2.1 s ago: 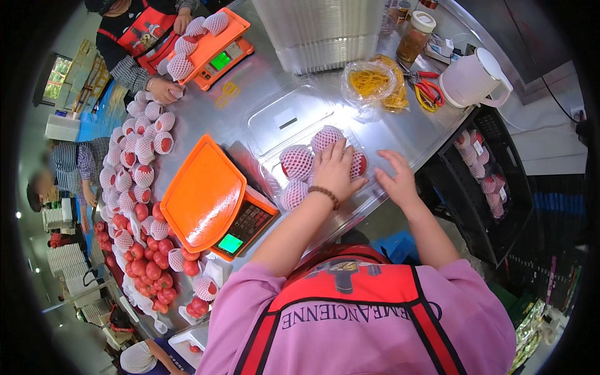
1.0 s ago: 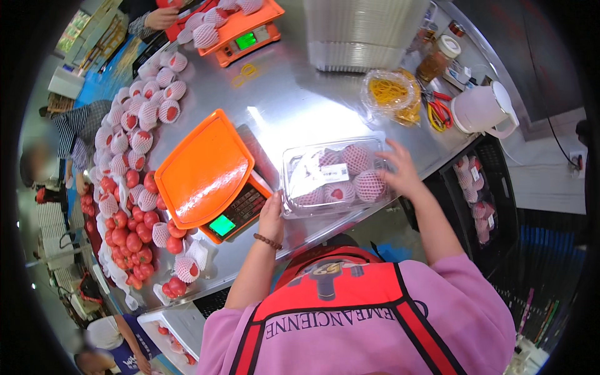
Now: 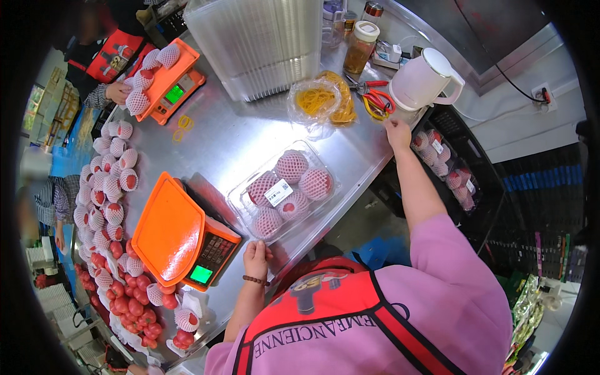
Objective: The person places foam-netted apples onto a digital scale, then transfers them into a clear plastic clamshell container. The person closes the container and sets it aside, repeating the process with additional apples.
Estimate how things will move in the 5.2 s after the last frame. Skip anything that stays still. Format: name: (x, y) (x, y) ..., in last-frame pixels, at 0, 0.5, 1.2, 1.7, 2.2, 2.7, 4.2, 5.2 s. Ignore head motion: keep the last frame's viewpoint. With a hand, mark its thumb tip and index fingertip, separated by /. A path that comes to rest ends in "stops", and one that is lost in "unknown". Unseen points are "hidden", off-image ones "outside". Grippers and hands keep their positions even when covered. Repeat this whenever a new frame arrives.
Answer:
clear plastic clamshell container: (283, 192) (283, 192) (283, 192) (285, 191) (277, 198) (288, 221) (437, 186) (415, 171)
yellow rubber band: (386, 116) (371, 154) (337, 229) (319, 213) (304, 199) (292, 188) hidden hidden
left hand: (261, 240)/(265, 246) (283, 249)/(276, 246) (348, 263)/(346, 261) (270, 202)/(244, 182) (326, 188)/(325, 182) (255, 154)/(267, 153) (429, 142)/(425, 148) (345, 187)/(342, 187)
right hand: (386, 119)/(390, 123) (340, 178)/(339, 176) (336, 226)/(325, 215) (322, 177)/(329, 175) (309, 190)/(322, 168) (322, 208)/(329, 189) (460, 192)/(448, 181) (407, 180)/(406, 167)

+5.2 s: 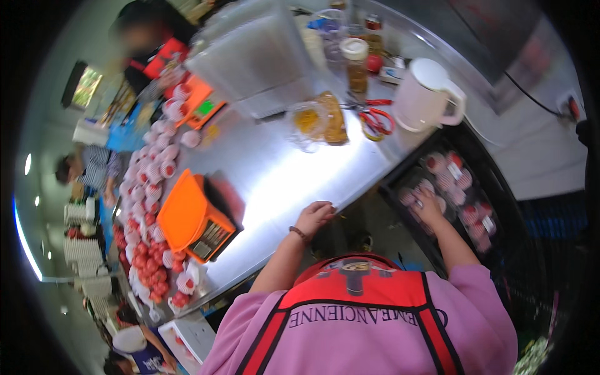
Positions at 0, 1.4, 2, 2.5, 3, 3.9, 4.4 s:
foam-netted apple: hidden (179, 255) (172, 263) (185, 223) (182, 230) (187, 214) (184, 213)
foam-netted apple: hidden (159, 238) (161, 238) (174, 214) (183, 210) (187, 203) (192, 199)
foam-netted apple: (185, 283) (185, 283) (185, 283) (185, 283) (194, 286) (169, 237) (177, 239)
left hand: (328, 206)/(330, 204) (179, 259)/(168, 256) (168, 262)/(165, 269) (179, 232)/(175, 228) (203, 285)/(187, 282) (188, 223)/(172, 211) (157, 203)/(146, 198)
right hand: (413, 207)/(415, 193) (166, 225)/(163, 220) (172, 237)/(162, 234) (189, 208)/(173, 204) (199, 216)/(182, 195) (199, 208)/(184, 190) (176, 165)/(168, 153)

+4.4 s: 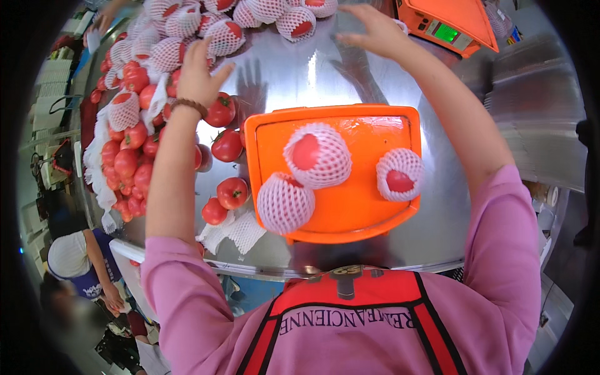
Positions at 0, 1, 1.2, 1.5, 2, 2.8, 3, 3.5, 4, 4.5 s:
foam-netted apple: (399, 174) (399, 174) (399, 174) (399, 174) (399, 174) (399, 174) (399, 174) (399, 174) (379, 146) (443, 195)
foam-netted apple: (224, 37) (247, 76) (271, 135) (294, 169) (296, 187) (296, 187) (296, 187) (296, 187) (289, 152) (468, 253)
foam-netted apple: hidden (357, 62) (370, 123) (377, 132) stops
left hand: (229, 63)/(209, 38) (251, 84)/(237, 57) (273, 147)/(250, 99) (281, 159)/(262, 115) (195, 214)/(187, 188) (238, 229)/(224, 217) (240, 232)/(223, 220) (234, 187)/(210, 163) (289, 114)/(278, 105) (436, 245)/(465, 215)
right hand: (341, 37)/(341, 5) (355, 66)/(344, 47) (362, 111)/(355, 102) (373, 111)/(375, 80) unknown

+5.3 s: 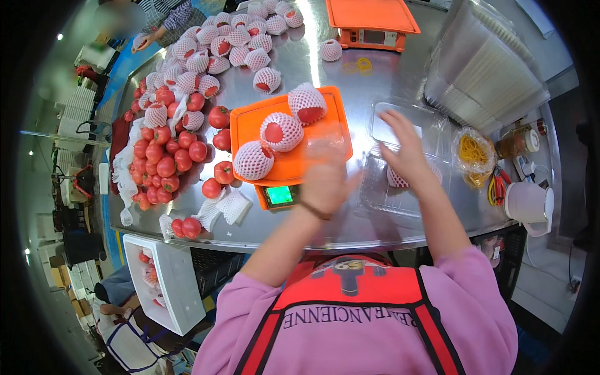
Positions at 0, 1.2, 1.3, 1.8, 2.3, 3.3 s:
foam-netted apple: (281, 132) (415, 203) (413, 203) (409, 199) (402, 201) (393, 199)
foam-netted apple: (307, 103) (307, 103) (307, 103) (401, 168) (402, 170) (387, 166)
left hand: (361, 172)/(348, 133) (404, 213)/(417, 184) (405, 216)/(418, 189) (396, 175)/(382, 149) (399, 181)/(392, 150) (390, 178)/(375, 147)
right hand: (382, 145)/(382, 116) (427, 220)/(430, 210) (436, 221)/(437, 212) (406, 214)/(419, 188) (395, 215)/(409, 186) (391, 215)/(396, 185)

